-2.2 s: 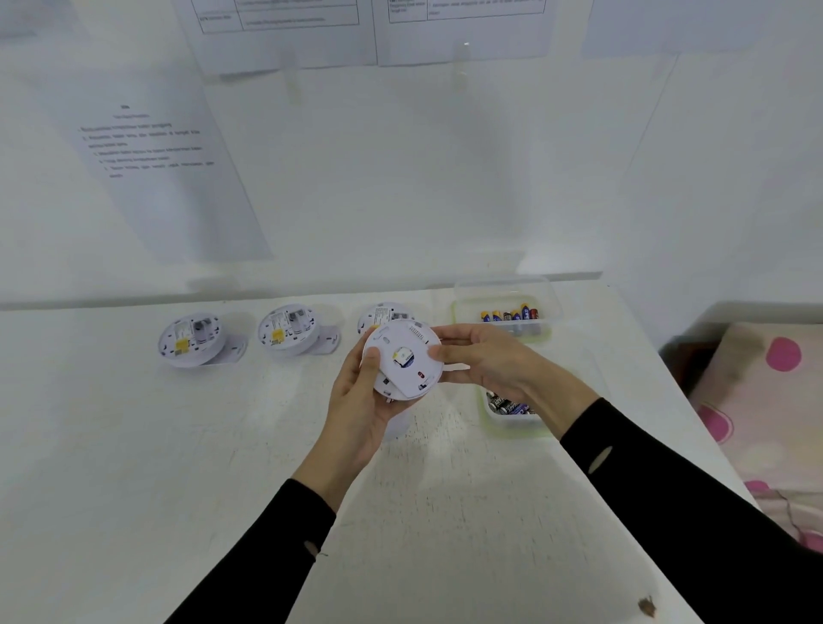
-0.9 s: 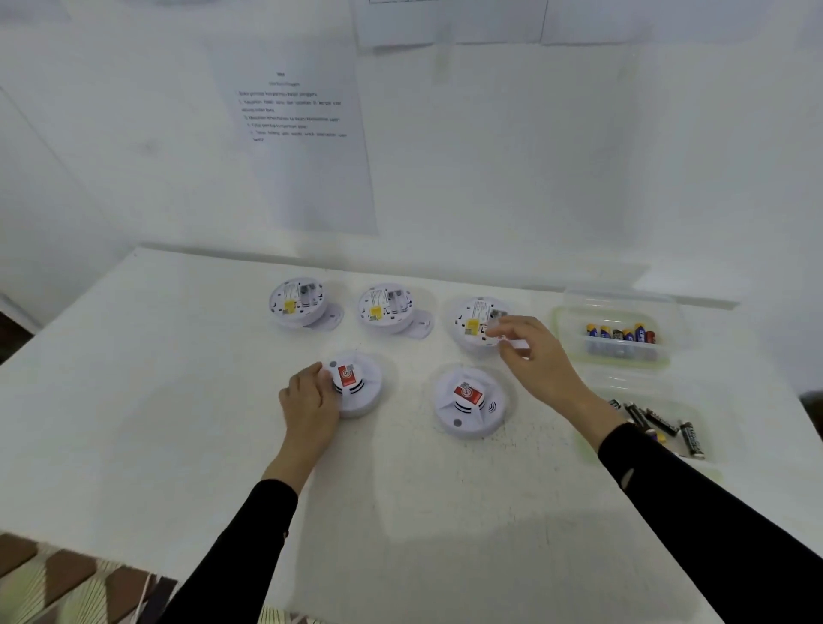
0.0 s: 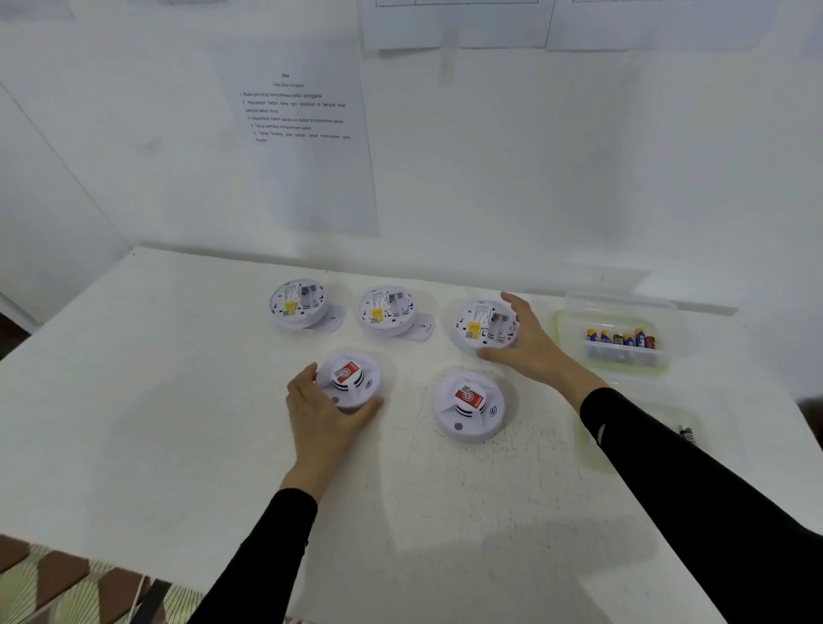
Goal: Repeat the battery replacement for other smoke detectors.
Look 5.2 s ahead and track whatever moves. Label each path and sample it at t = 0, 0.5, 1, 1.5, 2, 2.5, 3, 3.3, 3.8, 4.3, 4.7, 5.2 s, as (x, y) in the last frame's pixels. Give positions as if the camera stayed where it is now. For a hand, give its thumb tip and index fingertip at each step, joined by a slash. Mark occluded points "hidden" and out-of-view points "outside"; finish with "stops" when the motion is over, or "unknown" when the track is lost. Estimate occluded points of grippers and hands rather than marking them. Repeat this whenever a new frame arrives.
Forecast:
white round smoke detector: (486, 327) (498, 310) (524, 334) (507, 321) (527, 327) (520, 324) (520, 324) (526, 313) (516, 315) (526, 323) (536, 328) (532, 330)
blue and yellow battery: hidden hidden hidden (594, 327) (571, 309) (550, 320) (537, 315) (542, 310) (532, 312) (540, 318) (551, 323) (545, 325)
blue and yellow battery: hidden hidden hidden hidden hidden hidden hidden (618, 335) (605, 332) (596, 291) (599, 297) (576, 311)
left hand: (380, 402)/(312, 365) (378, 354)/(349, 337) (500, 295)/(542, 314) (491, 288)/(523, 301) (501, 290)/(549, 305) (495, 287)/(545, 303) (494, 289)/(538, 304) (495, 275)/(549, 284) (485, 274)/(538, 286) (508, 286)/(546, 296) (524, 289)/(553, 298) (516, 293)/(553, 303)
right hand: (479, 355)/(500, 298) (487, 338)/(520, 272) (578, 301)/(579, 273) (582, 338)/(592, 330) (578, 297)/(595, 302) (551, 330)/(550, 313) (537, 328)/(562, 293) (606, 276)/(604, 292) (595, 319)/(598, 319) (600, 281)/(601, 276) (595, 287)/(601, 281) (570, 300)/(575, 294)

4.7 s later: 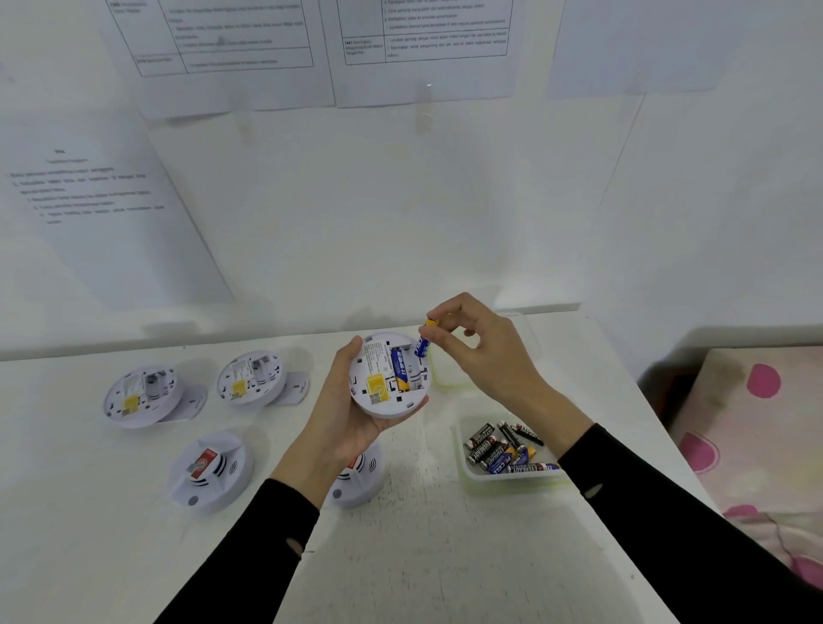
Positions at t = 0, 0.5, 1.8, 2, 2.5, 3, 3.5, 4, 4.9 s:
white round smoke detector: (388, 374) (384, 378) (294, 381) (279, 384) (329, 381) (360, 381) stops
white mounting plate: hidden hidden (366, 385) (365, 386) (353, 369) (365, 372) stops
blue and yellow battery: (400, 368) (394, 371) (310, 372) (295, 375) hidden hidden hidden hidden hidden
blue and yellow battery: (426, 340) (409, 357) (322, 369) (306, 371) hidden hidden hidden hidden hidden
left hand: (366, 340)/(398, 342) (361, 345)/(397, 348) (276, 350)/(302, 349) (262, 354)/(288, 353) (309, 358)/(352, 352) (356, 380)/(361, 354) (351, 376)/(365, 359) (347, 369)/(358, 350) (353, 373)/(356, 353)
right hand: (424, 328)/(431, 320) (406, 345)/(411, 336) (376, 401)/(370, 367) (376, 402)/(365, 363) (358, 396)/(347, 350) (369, 395)/(359, 342) (390, 350)/(384, 354) (387, 355)/(381, 351) (382, 353)/(377, 354)

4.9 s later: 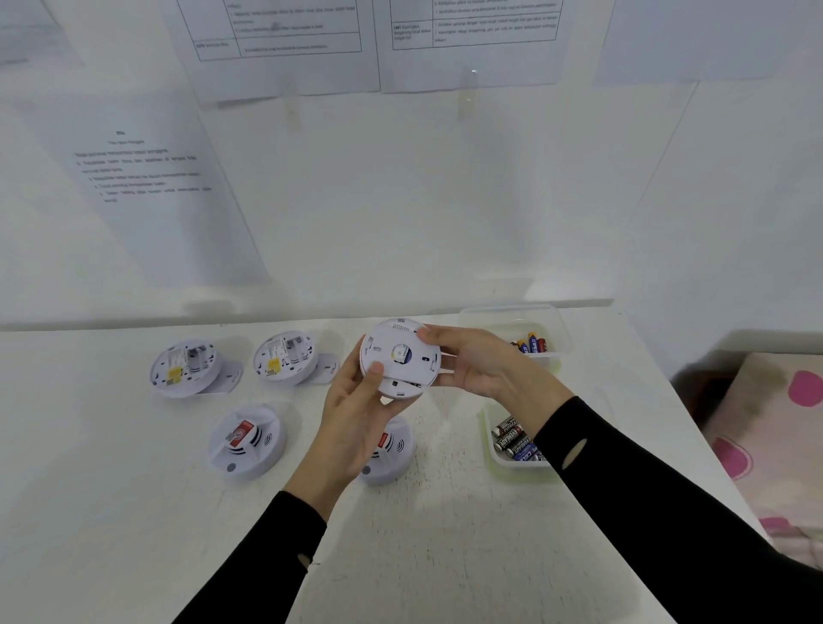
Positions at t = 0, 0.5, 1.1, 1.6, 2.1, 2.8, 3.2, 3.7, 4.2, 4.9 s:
white round smoke detector: (284, 356) (284, 356) (284, 356) (284, 356) (284, 356) (284, 356) (284, 356) (284, 356) (272, 349) (369, 379)
white mounting plate: (323, 369) (323, 369) (323, 369) (323, 369) (323, 369) (323, 369) (323, 369) (322, 367) (322, 366) (425, 433)
left hand: (390, 352)/(390, 335) (369, 356)/(378, 346) (380, 353)/(369, 332) (371, 350)/(377, 331) (369, 344)/(385, 334) (369, 334)/(381, 334) (377, 355)/(384, 356) (339, 336)/(326, 324) (306, 379)/(253, 351) (392, 394)/(348, 336)
right hand: (416, 336)/(409, 337) (411, 347)/(410, 340) (422, 344)/(403, 340) (421, 341)/(418, 316) (418, 342)/(428, 324) (434, 367)/(396, 343) (467, 352)/(443, 336) (413, 350)/(393, 342) (314, 382)/(326, 356) (451, 463)/(459, 429)

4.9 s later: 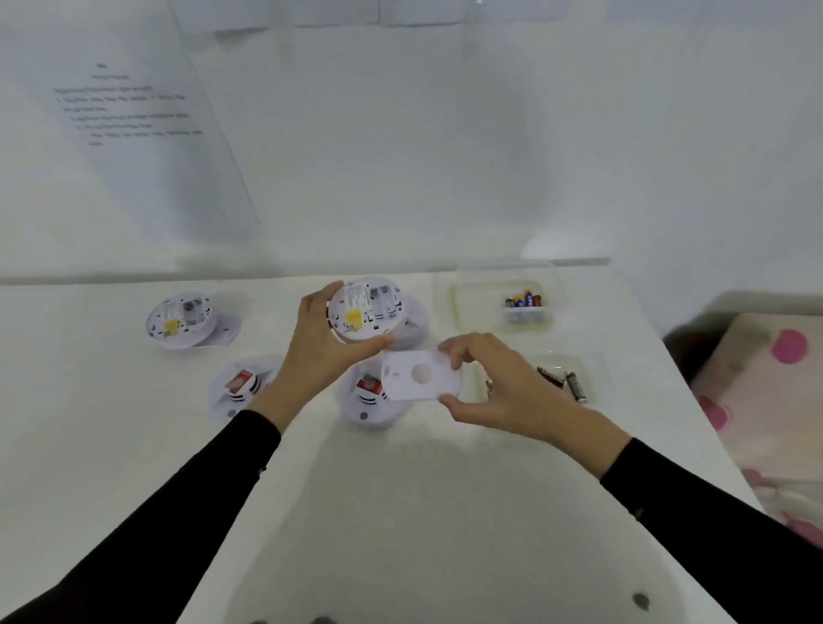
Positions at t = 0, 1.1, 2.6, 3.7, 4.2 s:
white round smoke detector: (366, 310) (418, 320) (420, 294) (429, 299) (430, 287)
white mounting plate: (420, 374) (443, 441) stops
black battery: (509, 304) (509, 304) (430, 312) (432, 309) (432, 303)
left hand: (389, 340)/(345, 285) (441, 371)/(392, 302) (433, 348)/(398, 273) (416, 304)/(414, 270) (413, 297)/(410, 265)
right hand: (446, 403)/(454, 371) (532, 285)/(514, 278) (441, 316)/(438, 315) (423, 323)/(423, 315) (507, 303)/(523, 297)

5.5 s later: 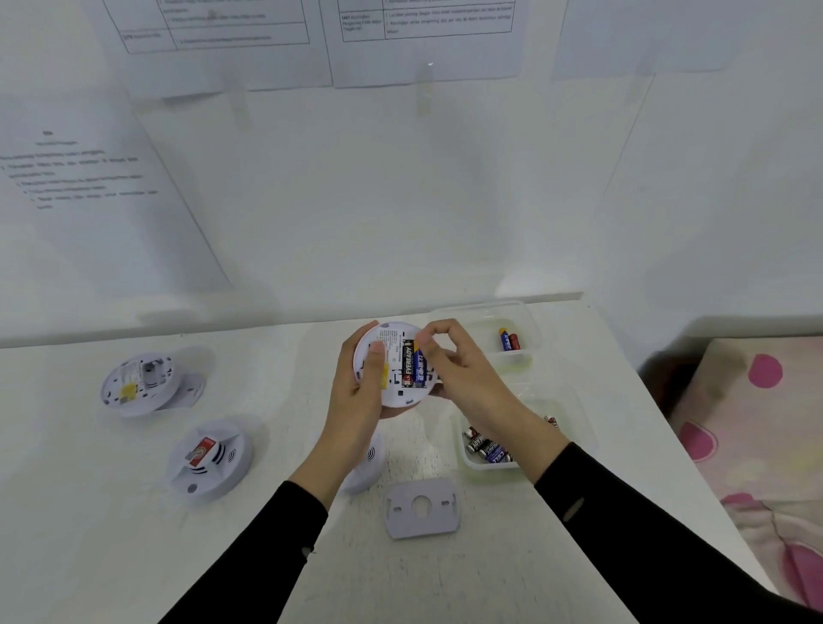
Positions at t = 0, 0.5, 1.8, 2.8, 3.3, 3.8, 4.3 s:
white round smoke detector: (395, 364) (389, 359) (374, 445) (400, 420) (391, 417) (349, 415) (255, 370)
white mounting plate: (422, 507) (422, 507) (403, 450) (403, 414) (393, 413) hidden hidden
blue and yellow battery: (420, 364) (412, 359) (405, 441) hidden hidden hidden hidden
left hand: (376, 341)/(379, 322) (368, 343)/(365, 322) (297, 404)/(366, 395) (381, 431)/(376, 386) (359, 411)/(362, 386) (317, 386)/(335, 389) (241, 369)/(250, 360)
right hand: (420, 334)/(417, 341) (405, 338)/(400, 324) (402, 482)/(412, 417) (419, 395)/(412, 396) (412, 407)/(407, 390) (376, 442)/(360, 385) (353, 412)/(332, 390)

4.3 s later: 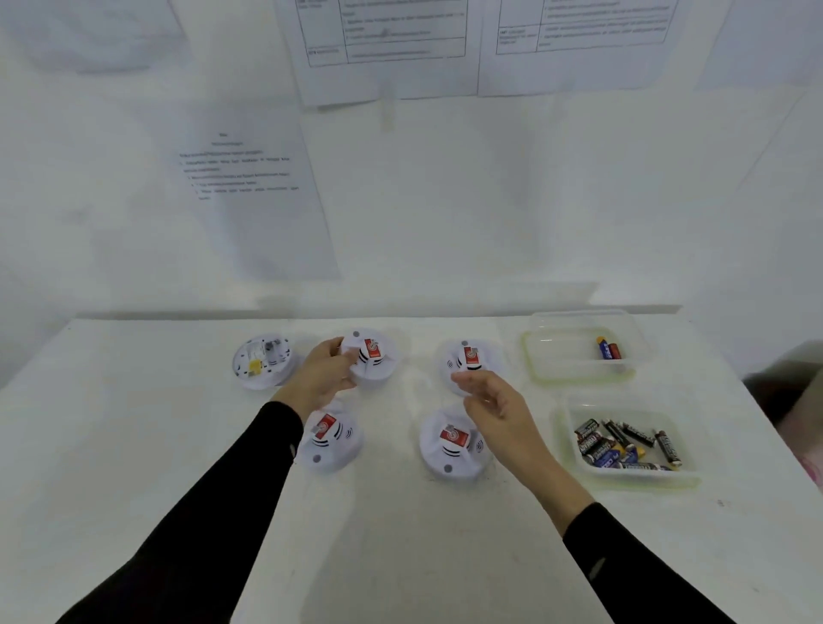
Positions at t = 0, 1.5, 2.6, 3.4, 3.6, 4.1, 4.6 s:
white round smoke detector: (264, 362) (362, 348) (543, 358) (512, 352) stops
white mounting plate: hidden (452, 381) (533, 496) stops
blue and yellow battery: (604, 347) (604, 347) (604, 347) (589, 335) (585, 332) (583, 340) (557, 322)
red battery: (615, 350) (615, 350) (615, 350) (596, 357) (591, 358) (587, 368) (601, 363)
left hand: (356, 353)/(360, 346) (388, 376)/(346, 325) (521, 344)/(491, 315) (478, 328)/(496, 327) stops
right hand: (471, 402)/(454, 378) (442, 407)/(454, 380) (566, 356)/(560, 344) (597, 339)/(593, 344) (593, 336)/(591, 335) (586, 346)/(586, 333) (561, 323)/(571, 312)

